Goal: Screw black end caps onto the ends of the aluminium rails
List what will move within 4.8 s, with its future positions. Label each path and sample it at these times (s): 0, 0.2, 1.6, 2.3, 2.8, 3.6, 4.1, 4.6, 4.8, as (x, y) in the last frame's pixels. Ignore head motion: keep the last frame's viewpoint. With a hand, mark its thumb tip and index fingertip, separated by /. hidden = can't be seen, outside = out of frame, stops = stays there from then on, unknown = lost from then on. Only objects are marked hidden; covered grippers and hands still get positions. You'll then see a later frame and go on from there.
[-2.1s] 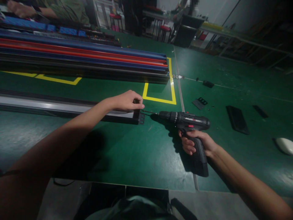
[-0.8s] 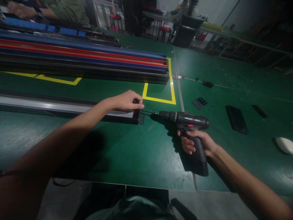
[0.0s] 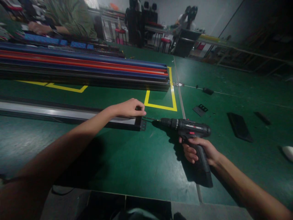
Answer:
black cordless drill: (191, 133) (191, 132) (191, 132) (192, 132) (192, 133) (192, 131) (192, 124) stops
left hand: (146, 114)/(141, 116) (146, 115)/(140, 117) (146, 115)/(141, 117) outside/(180, 216) unknown
right hand: (190, 140)/(181, 142) (189, 141)/(182, 142) (190, 140)/(184, 142) (189, 141)/(183, 141) (187, 141)/(183, 141) (190, 139)/(182, 140) (191, 131)/(183, 132) (190, 132)/(184, 135) (190, 132)/(185, 135)

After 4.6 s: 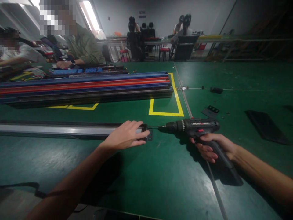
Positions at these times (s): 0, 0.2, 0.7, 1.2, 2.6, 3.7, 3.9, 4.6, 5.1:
left hand: (144, 141)/(147, 133) (144, 141)/(147, 132) (144, 141)/(147, 132) (144, 141)/(147, 132) (144, 141)/(148, 131) (143, 140)/(148, 132) (144, 140)/(148, 132) (144, 141)/(144, 127) (145, 141)/(143, 128)

